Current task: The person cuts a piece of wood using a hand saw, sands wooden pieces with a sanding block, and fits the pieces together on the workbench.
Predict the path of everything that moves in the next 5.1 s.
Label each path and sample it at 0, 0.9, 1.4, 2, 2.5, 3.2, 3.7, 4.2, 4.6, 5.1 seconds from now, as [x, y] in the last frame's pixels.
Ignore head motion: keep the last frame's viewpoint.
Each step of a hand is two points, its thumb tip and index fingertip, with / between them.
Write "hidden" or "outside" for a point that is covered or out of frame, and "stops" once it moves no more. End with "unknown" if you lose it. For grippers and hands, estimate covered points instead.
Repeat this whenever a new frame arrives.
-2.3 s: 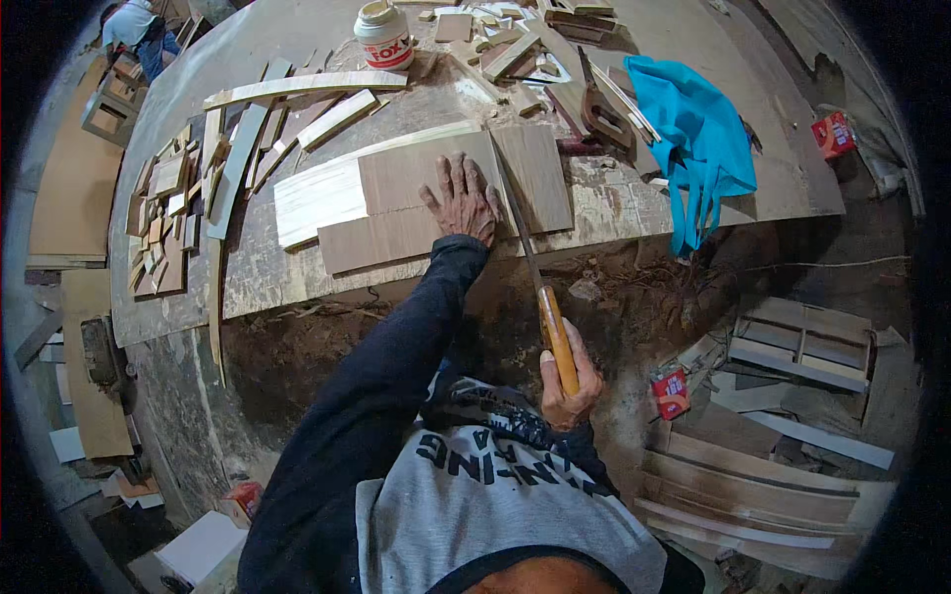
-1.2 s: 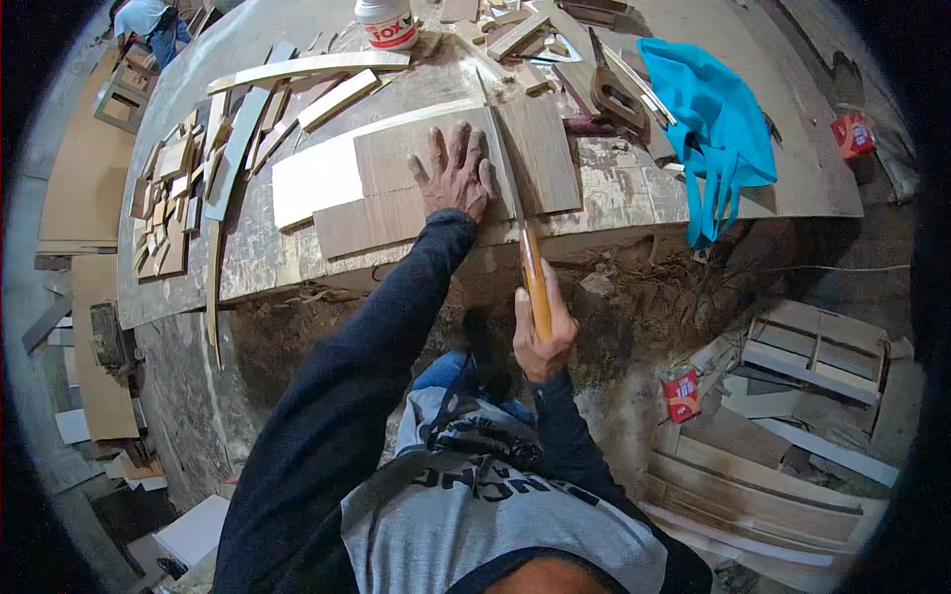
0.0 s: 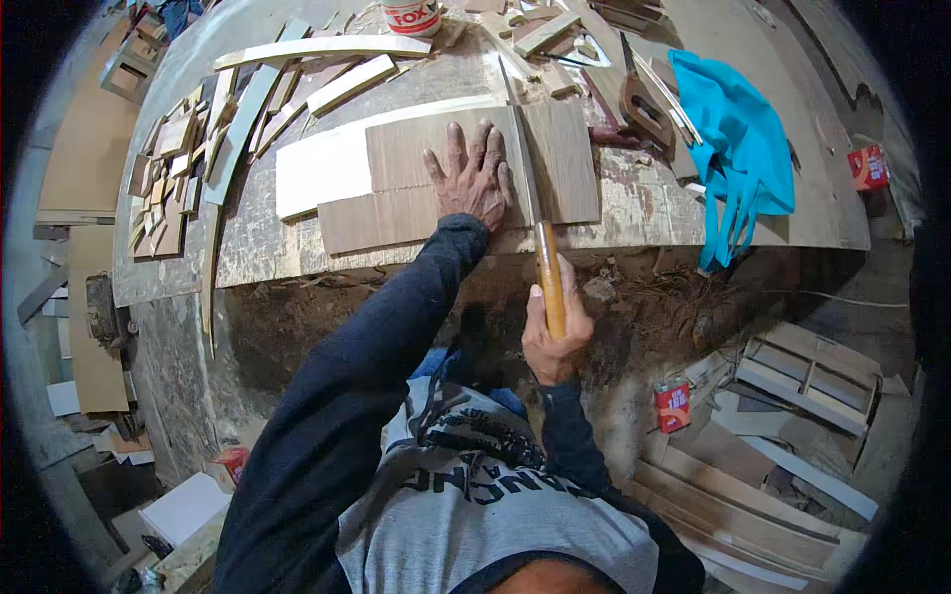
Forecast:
hand saw with orange wooden handle: [536, 211] [535, 214] [551, 283] [549, 244] [549, 268] [550, 283] [558, 277] [561, 296] [561, 297] [560, 287]
large notched plywood board: [453, 178] [455, 171] [452, 169] [454, 165] [458, 161] [469, 178] [469, 174] [472, 196] [473, 196] [468, 180]
pale wide wooden plank: [339, 166] [339, 166] [339, 166] [339, 166] [327, 168] [338, 169] [339, 169] [342, 195] stops
left hand: [501, 169]/[495, 132] [497, 165]/[494, 129] [493, 158]/[485, 122] [495, 160]/[492, 123] [428, 89]/[402, 76] [440, 86]/[413, 71] [456, 98]/[436, 86] [456, 114]/[430, 97] [462, 119]/[442, 103] [467, 103]/[449, 85]
right hand: [540, 288]/[559, 255] [542, 291]/[560, 262] [564, 378]/[584, 346] [554, 332]/[574, 296] [549, 353]/[572, 323] [551, 375]/[576, 348] [563, 369]/[587, 342] [565, 393]/[587, 366] [569, 392]/[591, 364] [568, 379]/[590, 348]

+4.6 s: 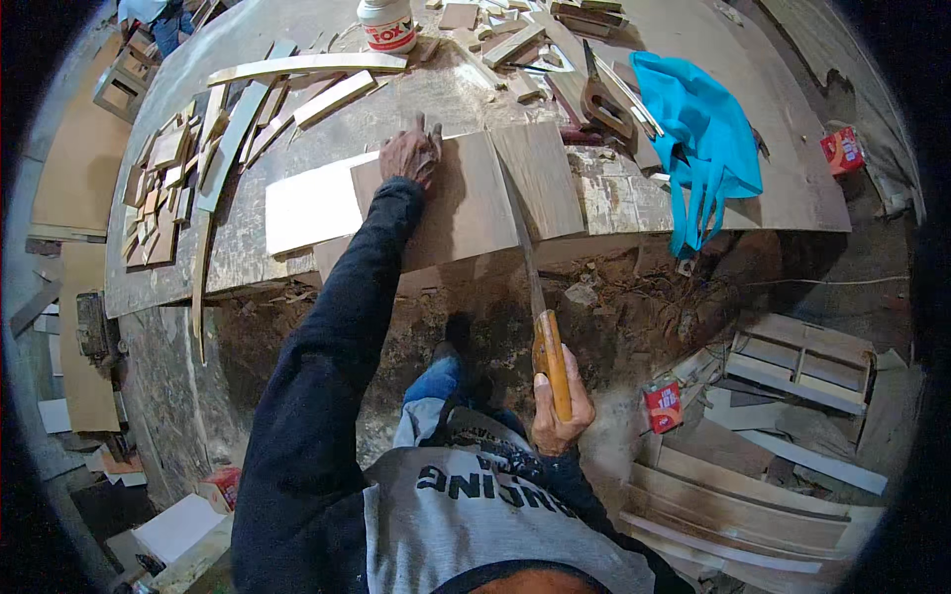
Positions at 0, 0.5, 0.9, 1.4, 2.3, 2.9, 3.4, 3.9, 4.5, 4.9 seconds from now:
hand saw with orange wooden handle: [533, 285] [532, 276] [528, 272] [532, 272] [536, 284] [522, 234] [523, 235] [521, 242] [542, 254] [552, 274]
large notched plywood board: [449, 200] [444, 187] [439, 191] [440, 189] [439, 189] [436, 186] [439, 185] [443, 181] [452, 179] [476, 132]
left hand: [437, 128]/[419, 115] [441, 115]/[425, 99] [477, 174]/[455, 139] [484, 181]/[459, 142] [476, 176]/[454, 140] [479, 177]/[459, 140] [474, 130]/[449, 120] [476, 128]/[459, 117] [439, 123]/[437, 120] [467, 122]/[481, 89]
right hand: [547, 377]/[567, 349] [544, 364]/[564, 332] [537, 361]/[558, 332] [544, 363]/[565, 328] [551, 372]/[570, 340] [537, 319]/[554, 290] [539, 320]/[554, 291] [535, 327]/[553, 296] [549, 339]/[572, 309] [559, 360]/[588, 324]

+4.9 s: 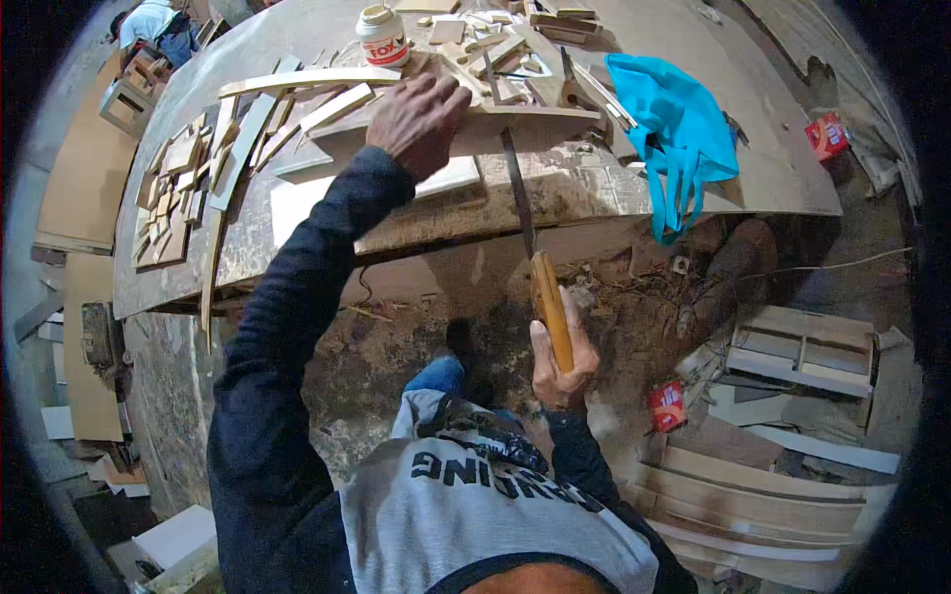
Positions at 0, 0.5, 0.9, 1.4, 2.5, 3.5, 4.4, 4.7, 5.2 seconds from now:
hand saw with orange wooden handle: [530, 245] [518, 270] [533, 290] [536, 258] [518, 233] [504, 196] [504, 225] [500, 190] [509, 249]
large notched plywood board: [458, 126] [439, 198] [436, 214] [432, 183] [435, 179] [433, 179] stops
left hand: [449, 119]/[460, 89] [448, 221]/[447, 187] [447, 243]/[447, 211] [440, 212]/[442, 177] [461, 151]/[433, 126] [459, 151]/[434, 127] [456, 152]/[437, 132] [462, 148]/[443, 129] [451, 150]/[432, 131]
right hand: [543, 325]/[568, 290] [541, 357]/[558, 322] [563, 362]/[577, 323] [557, 343]/[575, 307] [536, 309]/[552, 280] [522, 271]/[534, 243] [521, 289]/[531, 259] [519, 262]/[533, 234] [524, 314]/[535, 283]

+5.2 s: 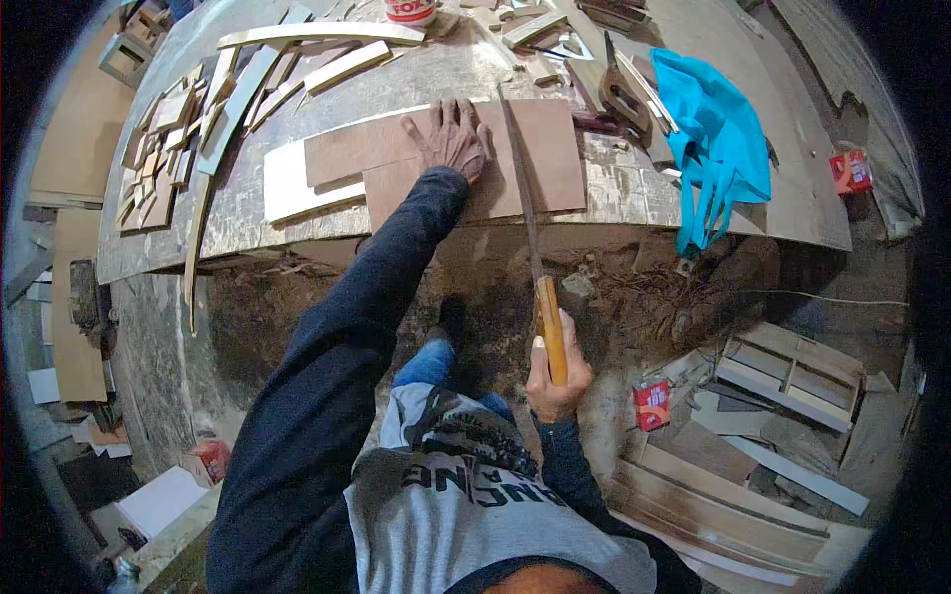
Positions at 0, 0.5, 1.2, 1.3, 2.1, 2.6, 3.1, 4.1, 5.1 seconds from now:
hand saw with orange wooden handle: [535, 249] [529, 190] [528, 227] [530, 196] [555, 238] [546, 251] [544, 263] [528, 170] [535, 238]
right hand: [542, 322]/[559, 290] [537, 279]/[555, 250] [543, 316]/[560, 284] [540, 288]/[555, 256] [568, 325]/[588, 294] [558, 338]/[577, 306] [552, 346]/[571, 316] [543, 267]/[556, 234] [549, 311]/[563, 279]

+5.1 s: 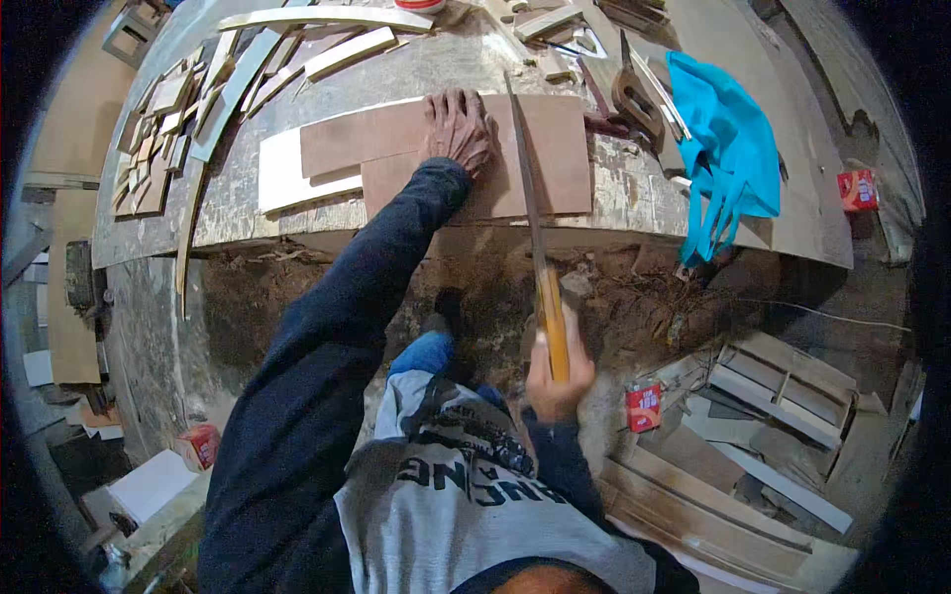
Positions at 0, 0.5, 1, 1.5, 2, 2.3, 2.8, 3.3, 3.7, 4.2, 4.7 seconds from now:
hand saw with orange wooden handle: [538, 245] [534, 143] [530, 241] [531, 210] [537, 182] [537, 179] [594, 237] [631, 205] [635, 117] [682, 90] [691, 69]
large notched plywood board: [449, 157] [456, 156] [444, 158] [448, 156] [452, 152] [453, 152] [426, 149] [434, 150] [430, 114] [426, 58] [418, 75]
left hand: [488, 119]/[469, 90] [496, 123]/[475, 95] [483, 128]/[466, 88] [482, 135]/[472, 91] [482, 128]/[467, 85] [483, 132]/[467, 89] [477, 117]/[467, 87] [463, 181]/[479, 131] [447, 145]/[479, 111] [416, 12]/outside [427, 50]/[428, 35]
right hand: [547, 322]/[564, 290] [540, 246]/[554, 222] [544, 319]/[563, 288] [543, 297]/[563, 264] [550, 272]/[566, 238] [543, 270]/[560, 236] [573, 318]/[599, 289] [593, 306]/[617, 282] [606, 249]/[630, 226] [632, 225]/[653, 201] [635, 178]/[656, 144]

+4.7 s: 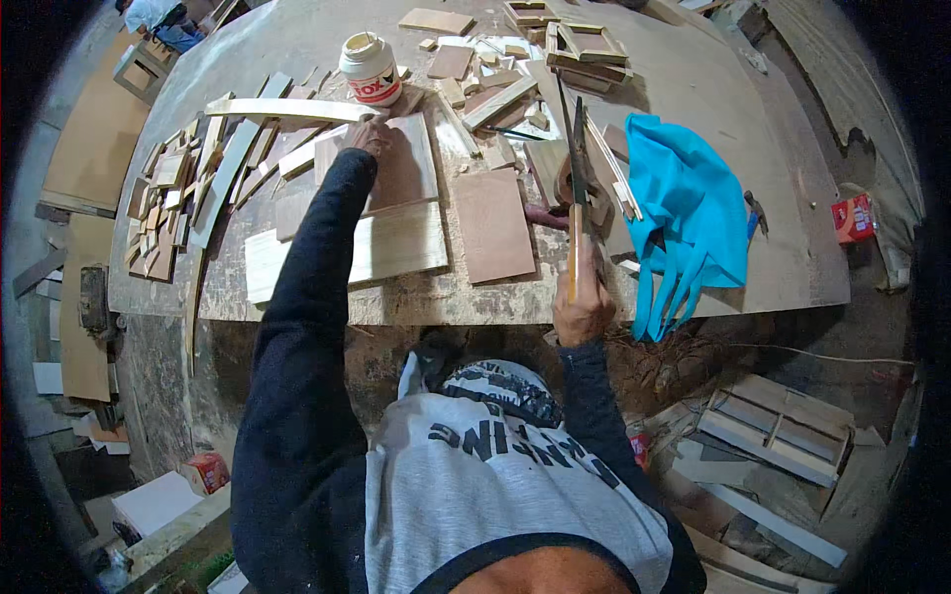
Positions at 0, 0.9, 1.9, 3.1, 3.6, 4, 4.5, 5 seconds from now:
hand saw with orange wooden handle: [576, 200] [532, 200] stops
large notched plywood board: [374, 171] [346, 178] stops
small rectangular plywood piece: [493, 226] [491, 219] [468, 215] [382, 212] [381, 210] [374, 213] [355, 241] [378, 252]
wooden sanding block: [547, 169] [547, 169] [547, 169] [549, 159] [555, 132] [396, 177] [380, 219] [447, 212]
left hand: [384, 140]/[385, 122] [388, 242]/[390, 220] [414, 213]/[397, 172] [347, 235]/[353, 222] [344, 236]/[352, 221] [343, 244]/[342, 209] [344, 257]/[348, 233] [347, 283]/[359, 254]
right hand: [570, 273]/[589, 239] [494, 282]/[507, 238] [531, 249]/[530, 230] [541, 187]/[553, 160] [557, 144]/[574, 139] [437, 202]/[438, 176] [397, 258]/[394, 206] [439, 238]/[464, 204]

